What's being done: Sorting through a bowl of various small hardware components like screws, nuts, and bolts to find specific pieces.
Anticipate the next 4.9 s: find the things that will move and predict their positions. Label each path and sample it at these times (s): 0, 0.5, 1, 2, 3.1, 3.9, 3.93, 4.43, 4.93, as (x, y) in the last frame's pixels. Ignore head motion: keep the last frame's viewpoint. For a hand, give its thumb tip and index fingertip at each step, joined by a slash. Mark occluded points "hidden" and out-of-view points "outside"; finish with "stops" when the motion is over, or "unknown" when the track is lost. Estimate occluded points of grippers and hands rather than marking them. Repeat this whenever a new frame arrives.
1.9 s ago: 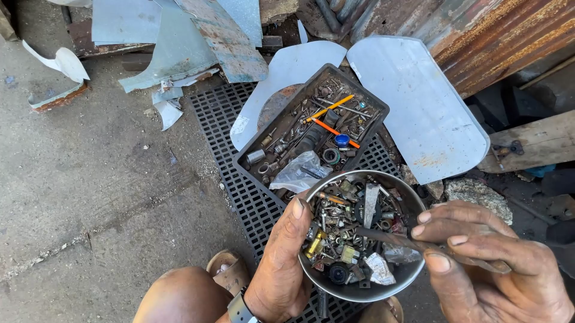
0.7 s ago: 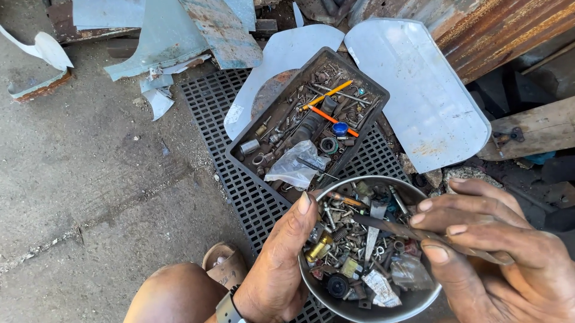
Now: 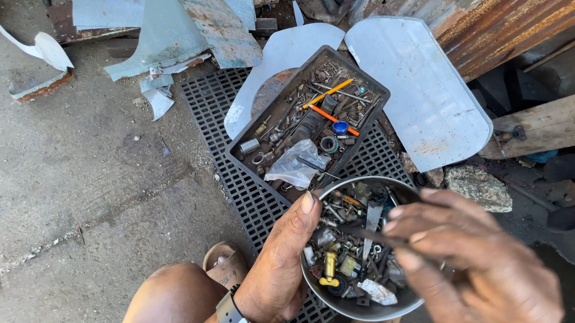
metal bowl of small hardware: (370, 249) (377, 256) (380, 271) (372, 275) (351, 224) (364, 233) (364, 233) (366, 239) (365, 241)
long rusty drill bit: (395, 243) (452, 247) (418, 256) (419, 259) (453, 241) (405, 273) (405, 267) (398, 240) (403, 273)
left hand: (314, 197)/(352, 192) (314, 201)/(358, 200) (326, 211)/(362, 221) (327, 215)/(364, 223) (327, 231)/(319, 180) (333, 244)/(332, 186) (333, 244)/(332, 187) (334, 246)/(332, 189) (326, 249)/(330, 190)
right hand: (397, 259)/(393, 250) (459, 238)/(447, 232) (438, 269)/(461, 262) (428, 253)/(441, 230) (465, 272)/(461, 228) (464, 317)/(438, 280) (465, 316)/(441, 272) (425, 275)/(406, 248) (447, 288)/(446, 297)

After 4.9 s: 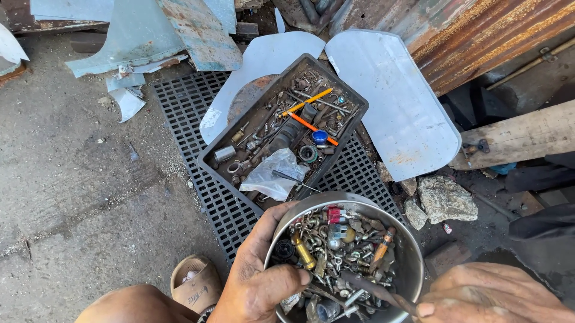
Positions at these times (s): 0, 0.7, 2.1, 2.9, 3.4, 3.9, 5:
metal bowl of small hardware: (345, 266) (295, 226) (142, 150) (166, 149) hidden hidden (161, 148)
long rusty drill bit: (382, 293) (338, 227) hidden (178, 128) hidden hidden (169, 126)
gray electric drill: (343, 224) (343, 224) (343, 224) (343, 224) (345, 235) (387, 241) (425, 254)
left hand: (304, 277)/(309, 209) (261, 229)/(274, 197) (119, 182)/(126, 162) (148, 161)/(169, 145) unknown
right hand: (426, 310)/(425, 319) (385, 290)/(375, 226) (502, 228)/(512, 195) (378, 233)/(373, 212) (331, 277)/(332, 257) (432, 234)/(435, 225) outside

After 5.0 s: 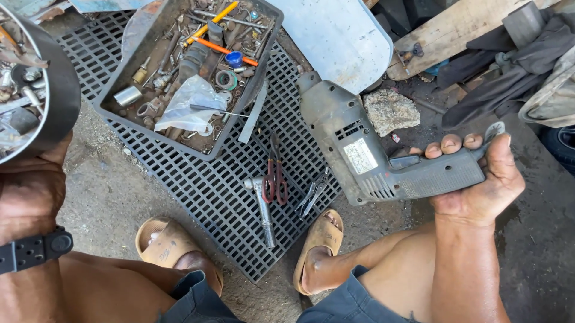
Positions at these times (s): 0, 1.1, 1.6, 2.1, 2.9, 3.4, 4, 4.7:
metal bowl of small hardware: (20, 88) (24, 83) (30, 79) outside (251, 167) (262, 189) (266, 161) (258, 162)
long rusty drill bit: (18, 58) (26, 50) (29, 49) (37, 59) (269, 167) (278, 190) (260, 180) (251, 193)
gray electric drill: (358, 151) (358, 141) (355, 143) (322, 168) hidden hidden hidden hidden
left hand: (19, 141)/(65, 108) (17, 138)/(71, 104) (23, 134)/(75, 105) outside (145, 124)/(231, 116) (165, 129)/(249, 137) (209, 153)/(223, 125) (235, 166)/(220, 128)
right hand: (504, 138)/(473, 148) (511, 136)/(480, 142) (510, 137)/(477, 143) (396, 140)/(386, 148) (298, 158)/(297, 151) (337, 134)/(320, 101) (291, 177)/(313, 131) (280, 184)/(265, 150)

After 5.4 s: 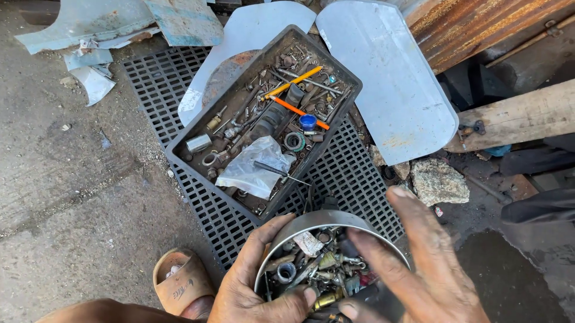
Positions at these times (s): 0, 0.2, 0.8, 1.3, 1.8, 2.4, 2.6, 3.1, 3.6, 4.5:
metal bowl of small hardware: (332, 276) (330, 273) (327, 272) (333, 285) (336, 287) (340, 291) (340, 290) (338, 288) (332, 285) (334, 285)
long rusty drill bit: (322, 317) hidden hidden hidden hidden hidden (324, 287) (321, 284) (303, 276) hidden
left hand: (315, 292)/(297, 218) (309, 291)/(293, 217) (299, 290)/(293, 217) (313, 303)/(306, 224) (316, 312)/(309, 229) (326, 322)/(318, 236) (325, 318)/(313, 235) (313, 322)/(304, 224) (314, 313)/(296, 222) (312, 311)/(296, 221)
right hand: (349, 308)/(356, 238) (350, 285)/(368, 217) (355, 306)/(368, 222) outside/(345, 275) (365, 304)/(372, 226) (355, 315)/(359, 238) (363, 305)/(364, 227) outside/(376, 240) (346, 315)/(353, 238) (355, 322)/(342, 266)

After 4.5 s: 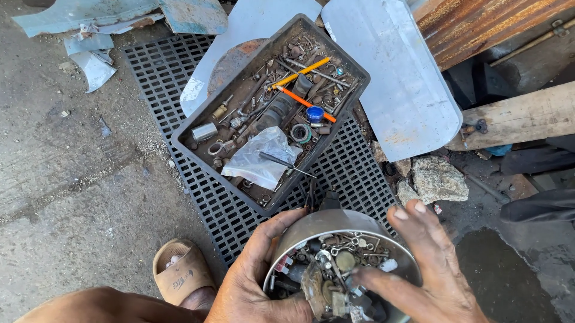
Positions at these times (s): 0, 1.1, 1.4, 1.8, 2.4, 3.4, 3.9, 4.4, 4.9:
metal bowl of small hardware: (342, 274) (335, 269) (334, 270) (334, 272) (319, 246) (315, 256) (326, 264) (325, 264) (335, 275)
long rusty drill bit: hidden hidden hidden hidden hidden (249, 245) (270, 255) (258, 248) (282, 265)
left hand: (322, 299)/(303, 210) (323, 290)/(300, 209) (320, 291)/(298, 209) (318, 294)/(300, 212) (291, 262)/(282, 196) (303, 267)/(278, 200) (313, 275)/(297, 206) (308, 271)/(287, 206) (314, 281)/(307, 214)
right hand: (360, 311)/(349, 256) (359, 303)/(369, 231) (387, 302)/(412, 249) (411, 287)/(428, 236) (357, 279)/(361, 220) (348, 293)/(342, 270) (352, 264)/(353, 212) (362, 290)/(342, 277) (354, 275)/(347, 221)

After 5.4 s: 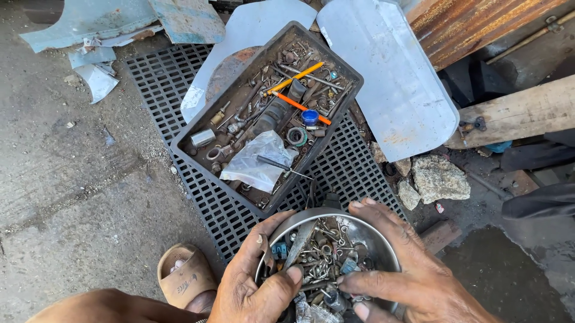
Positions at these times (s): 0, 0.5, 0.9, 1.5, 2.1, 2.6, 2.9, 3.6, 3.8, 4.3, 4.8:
metal bowl of small hardware: (328, 273) (322, 275) (324, 276) (323, 278) (323, 282) (324, 292) (328, 302) (327, 301) (328, 300) (328, 304) (328, 311)
long rusty drill bit: (268, 254) (267, 252) (262, 246) (267, 240) (269, 236) (277, 238) (286, 245) (287, 237) (287, 236) (290, 241) (297, 247)
left hand: (297, 266)/(297, 213) (294, 260)/(295, 215) (288, 258)/(297, 215) (286, 254)/(300, 212) (285, 261)/(305, 217) (291, 263)/(312, 227) (300, 271)/(323, 236) (298, 264)/(317, 228) (299, 261)/(315, 226) (301, 267)/(321, 236) (307, 268)/(321, 251)
right hand: (358, 302)/(340, 285) (339, 306)/(329, 270) (355, 311)/(345, 277) (364, 294)/(355, 268) (366, 297)/(351, 274) (372, 297)/(356, 275) (353, 309)/(328, 261) (365, 294)/(355, 281) (369, 288)/(353, 268) (367, 287)/(343, 261) (369, 288)/(351, 282)

